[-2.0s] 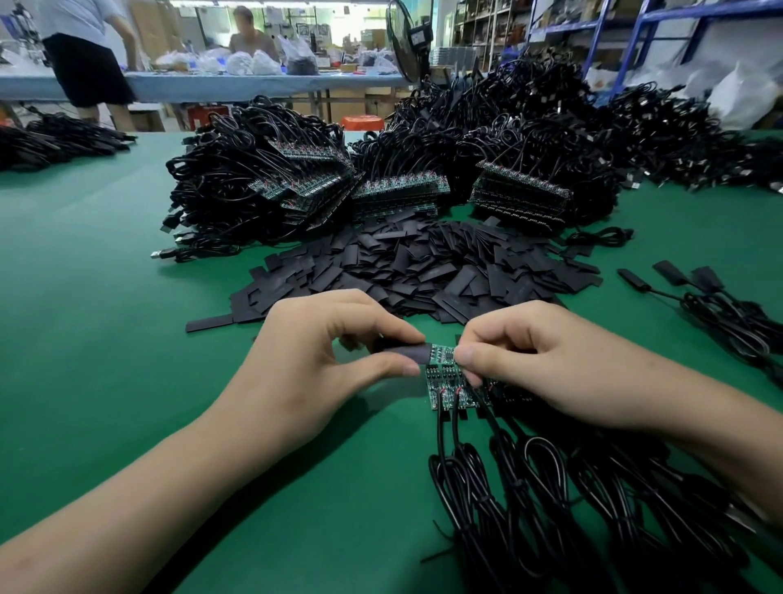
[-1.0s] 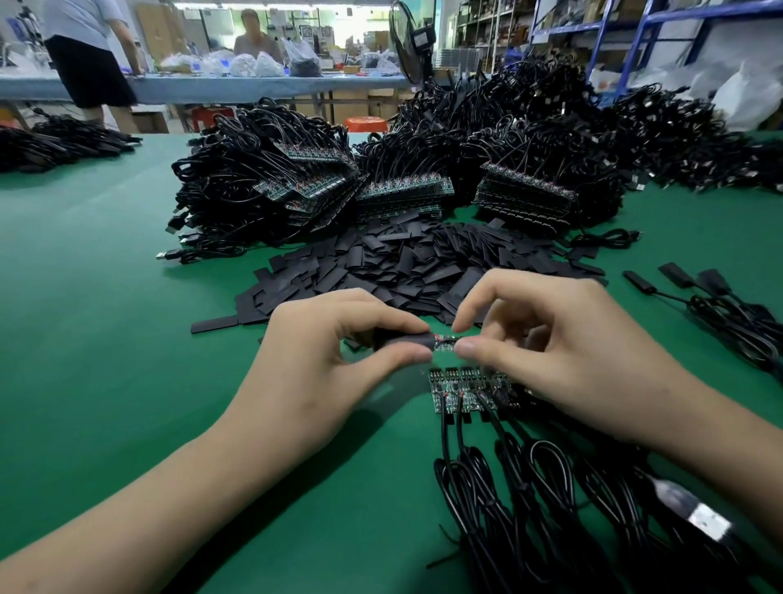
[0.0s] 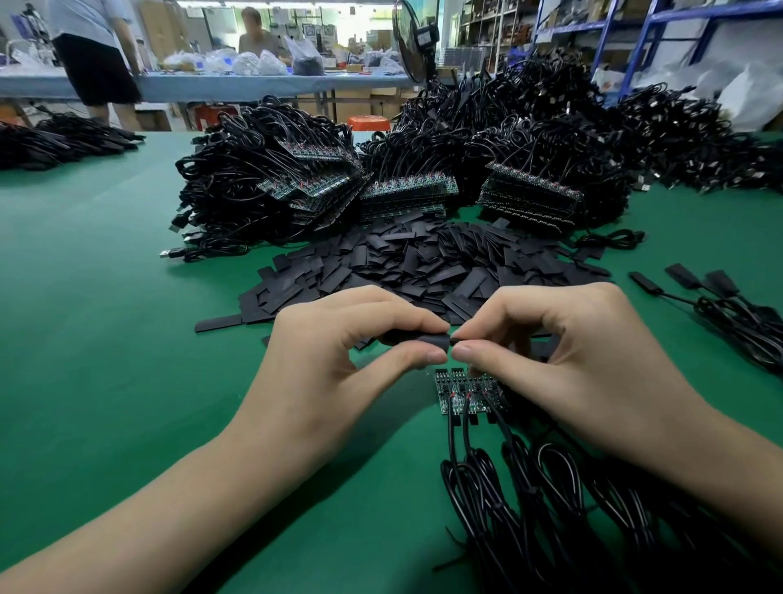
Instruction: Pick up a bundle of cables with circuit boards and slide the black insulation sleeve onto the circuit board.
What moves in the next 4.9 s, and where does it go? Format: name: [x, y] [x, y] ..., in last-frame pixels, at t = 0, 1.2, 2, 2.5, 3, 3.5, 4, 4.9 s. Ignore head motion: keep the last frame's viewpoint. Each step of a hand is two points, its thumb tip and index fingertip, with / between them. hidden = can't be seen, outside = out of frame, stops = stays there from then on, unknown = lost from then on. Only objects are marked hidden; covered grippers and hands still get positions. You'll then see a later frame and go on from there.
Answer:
black USB cable with circuit board: [453, 342] [448, 332] [449, 335] [712, 312] [744, 325] stops
black insulation sleeve: [417, 339] [423, 298] [422, 306] [611, 243] [651, 274] stops
black USB cable with circuit board: [461, 496] [461, 496] [461, 496] [461, 496] [461, 499] [454, 494] [442, 502] [596, 356]
black USB cable with circuit board: [489, 496] [489, 496] [489, 496] [489, 496] [489, 494] [485, 490] [484, 502] [473, 514]
black USB cable with circuit board: [525, 490] [525, 490] [525, 490] [525, 490] [522, 491] [524, 489] [522, 499] [509, 500]
left hand: [440, 349]/[442, 328] [444, 339]/[412, 267] [435, 338]/[414, 285] [485, 407]/[457, 362] [467, 393]/[452, 356] [452, 365]/[454, 364] [440, 371]/[451, 369] [398, 297]/[396, 289]
right hand: [456, 355]/[459, 354] [453, 343]/[448, 340] [451, 341]/[446, 344] [637, 250]/[637, 263] [440, 363]/[452, 382] [444, 348]/[460, 370] [445, 353]/[462, 381] [569, 188]/[539, 234]

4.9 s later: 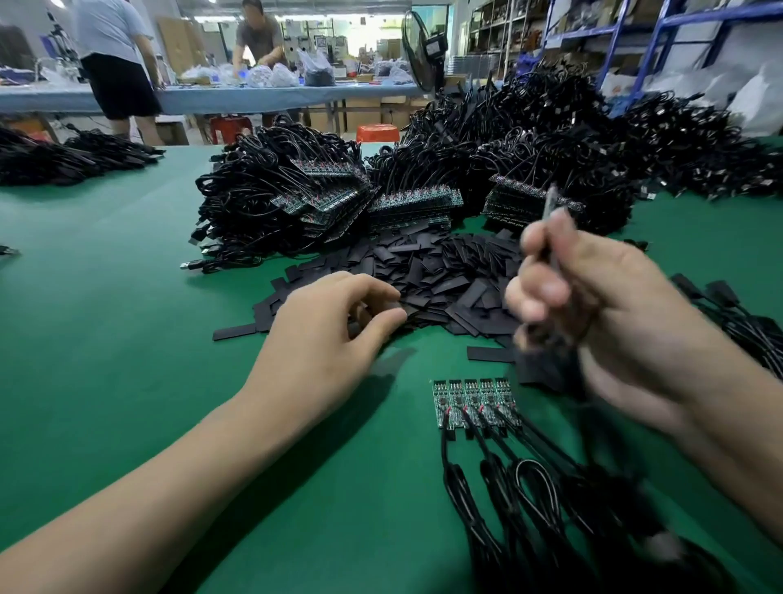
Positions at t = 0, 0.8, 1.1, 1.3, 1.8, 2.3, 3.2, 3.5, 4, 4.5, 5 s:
black USB cable with circuit board: [575, 367] [513, 310] [507, 314] [489, 326] [470, 329] [464, 361] [466, 349] [464, 362] [463, 350] [457, 363] [454, 341]
black insulation sleeve: hidden [424, 273] [451, 322] [441, 342] [426, 331] [426, 353] [425, 347] [431, 358] [425, 348] [426, 357] [426, 318]
left hand: [402, 308]/[400, 300] [399, 262]/[400, 268] [453, 327]/[454, 310] [467, 358]/[463, 323] [438, 347]/[436, 317] [440, 369]/[441, 339] [435, 357]/[435, 330] [443, 365]/[444, 339] [439, 356]/[440, 331] [440, 363]/[441, 342] [435, 336]/[416, 276]
right hand: [554, 213]/[527, 256] [472, 311]/[482, 338] [469, 319]/[474, 346] [457, 333]/[459, 361] [476, 323]/[507, 374] [468, 359]/[503, 396] [472, 351]/[473, 380] [464, 358]/[465, 389] [469, 349]/[461, 370] [459, 361]/[461, 384] [459, 348]/[453, 356]

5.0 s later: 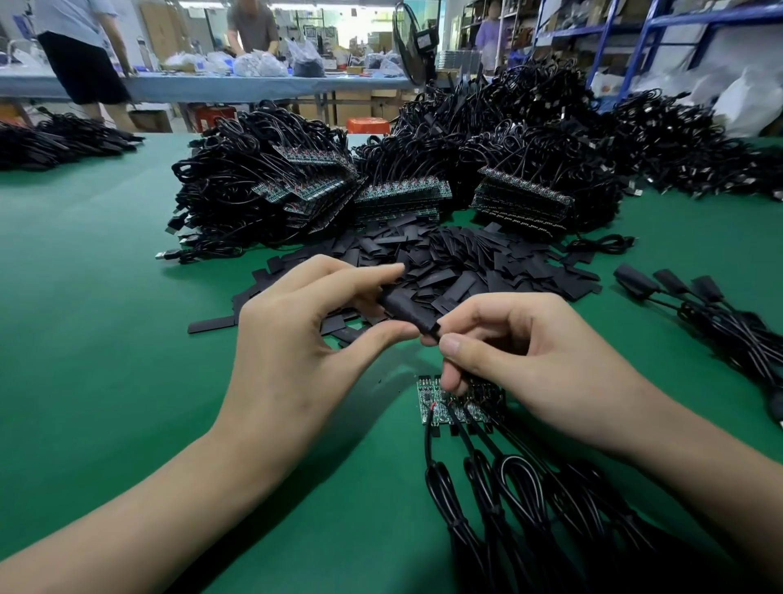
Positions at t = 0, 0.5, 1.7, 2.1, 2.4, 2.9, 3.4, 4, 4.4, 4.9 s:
black USB cable with circuit board: [438, 333] [438, 336] hidden [705, 338] stops
black insulation sleeve: [409, 309] [416, 306] [583, 263] [617, 292] stops
black USB cable with circuit board: [451, 511] [451, 511] [451, 511] [446, 505] [443, 497] [438, 495] [422, 473] [451, 427] [620, 347] [530, 406]
black insulation sleeve: hidden hidden hidden hidden hidden hidden hidden hidden [310, 341] [336, 343]
black USB cable with circuit board: [487, 498] [487, 498] [487, 498] [483, 495] [479, 489] [480, 487] [472, 487] [465, 502] stops
left hand: [419, 329]/[400, 266] [426, 338]/[404, 273] [473, 432]/[445, 372] [445, 386]/[433, 360] [443, 367]/[422, 382] [433, 360]/[429, 380] [412, 322]/[413, 342] [334, 319]/[328, 309] [286, 331]/[297, 318] [341, 308]/[336, 313]
right hand: [444, 341]/[438, 349] [442, 342]/[440, 359] [590, 269]/[605, 276] [423, 354]/[439, 383] [423, 348]/[432, 372] [427, 346]/[430, 363] [425, 339]/[430, 360] [456, 294]/[458, 320] [516, 258]/[526, 286] [458, 319]/[470, 345]

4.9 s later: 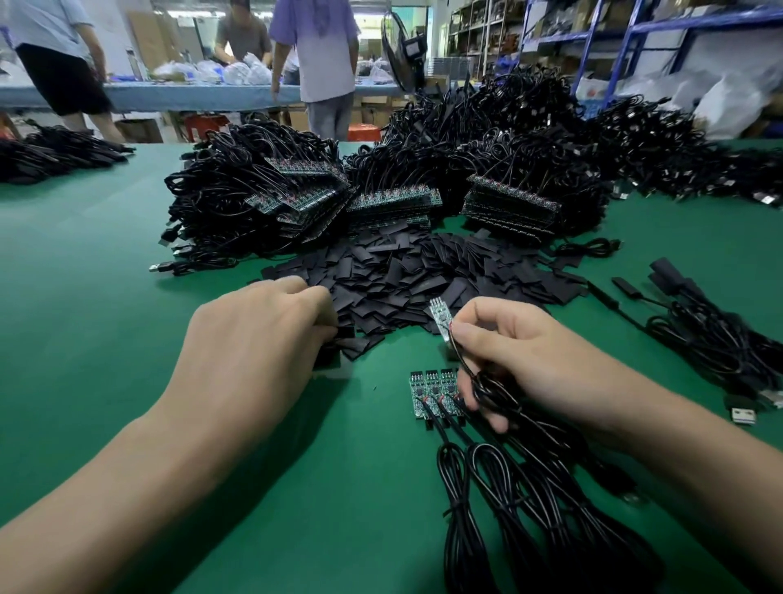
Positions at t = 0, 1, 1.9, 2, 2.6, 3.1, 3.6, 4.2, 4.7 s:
black USB cable with circuit board: [520, 410] [549, 405] [566, 418] [571, 426] [579, 437] [581, 437] [562, 439] stops
black insulation sleeve: [330, 353] [408, 340] [400, 337] [399, 340] [405, 370] [409, 364] [404, 363] [408, 368] [414, 375]
left hand: [334, 318]/[330, 323] [422, 362]/[415, 333] [411, 358]/[408, 325] [412, 358]/[407, 326] [415, 382]/[421, 352] [420, 373]/[426, 347] [423, 373]/[425, 344] [426, 375]/[425, 351] [437, 385]/[437, 357]
right hand: [449, 326]/[461, 351] [462, 309]/[463, 367] [460, 340]/[499, 388] [456, 348]/[503, 393] [458, 365]/[499, 410] [460, 370]/[509, 409] [448, 361]/[451, 408] [446, 378]/[468, 416] [446, 384]/[466, 421]

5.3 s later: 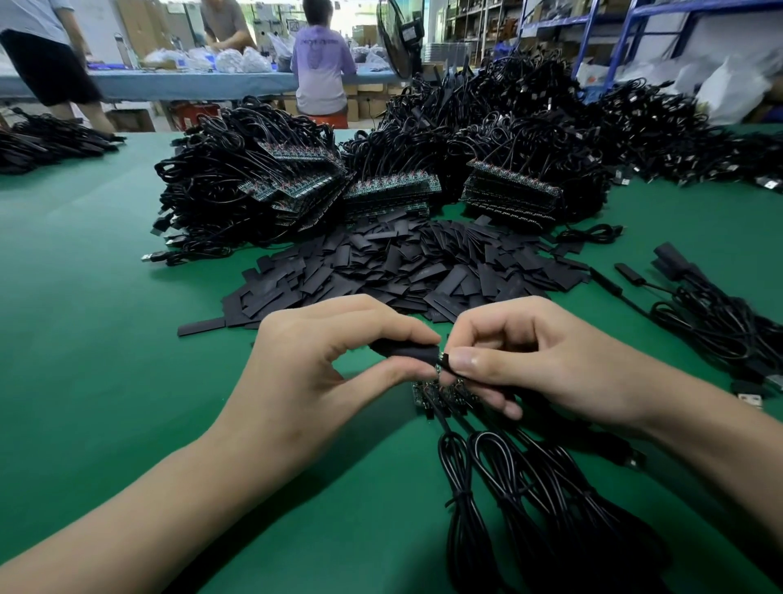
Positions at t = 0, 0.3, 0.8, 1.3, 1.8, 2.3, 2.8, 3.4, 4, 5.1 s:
bundle of black cables on a circuit board strip: [498, 464] [498, 464] [498, 464] [498, 464] [504, 470] [501, 470] [484, 451] [511, 454] [515, 479] [514, 469]
black USB cable with circuit board: [551, 419] [539, 415] [484, 350] [479, 356] [614, 267] [636, 280] [684, 313] stops
black insulation sleeve: [405, 350] [408, 350] [400, 317] [397, 316] [578, 246] [620, 278] [643, 274] stops
black USB cable with circuit board: [461, 496] [461, 496] [461, 496] [461, 496] [461, 496] [464, 507] [443, 488] [441, 492] [427, 464] [467, 295]
left hand: [430, 362]/[429, 335] [435, 362]/[436, 337] [427, 339]/[406, 281] [420, 340]/[406, 285] [457, 404]/[431, 362] [431, 368]/[420, 359] [418, 349]/[417, 336] [421, 345]/[422, 352] [406, 306]/[396, 343] [405, 244]/[398, 249]
right hand: [448, 359]/[450, 386] [443, 354]/[455, 381] [438, 345]/[424, 340] [428, 350]/[417, 347] [600, 267]/[601, 266] [644, 289]/[642, 289] [415, 325]/[418, 349] [426, 339]/[411, 352] [397, 351]/[406, 381] [452, 307]/[474, 337]

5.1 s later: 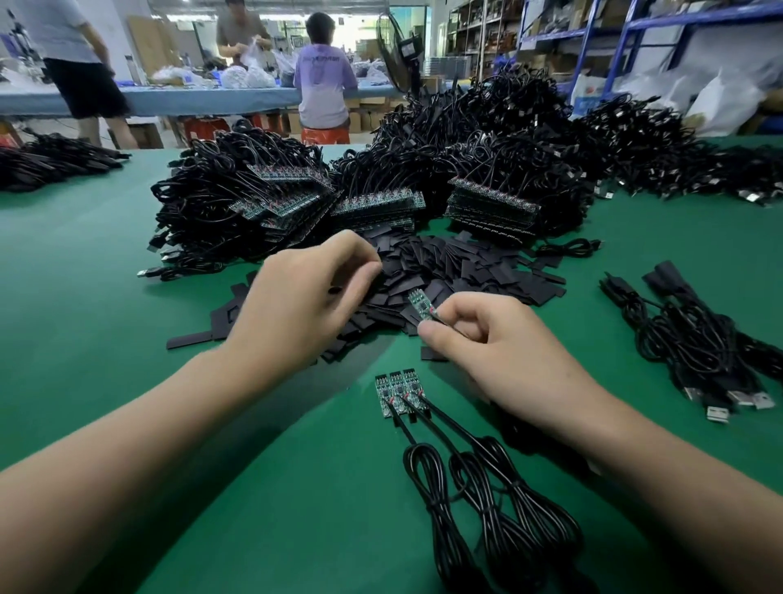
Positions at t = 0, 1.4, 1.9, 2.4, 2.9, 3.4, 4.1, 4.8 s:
black USB cable with circuit board: [428, 312] [406, 357] [403, 361] [395, 342] [394, 337] [450, 373] [440, 388] [442, 388]
black insulation sleeve: [377, 265] [365, 351] [366, 358] [362, 345] [363, 340] [369, 342] [364, 315] [381, 307]
left hand: [375, 264]/[370, 268] [381, 364]/[385, 338] [384, 370]/[385, 344] [383, 359]/[384, 334] [381, 350]/[383, 326] [385, 350]/[386, 324] [382, 330]/[347, 293] [382, 337]/[366, 281]
right hand: [419, 322]/[441, 350] [414, 350]/[447, 394] [409, 353]/[431, 396] [406, 344]/[410, 349] [396, 347]/[397, 331] [394, 354]/[393, 348] [398, 337]/[393, 332] [406, 331]/[407, 332]

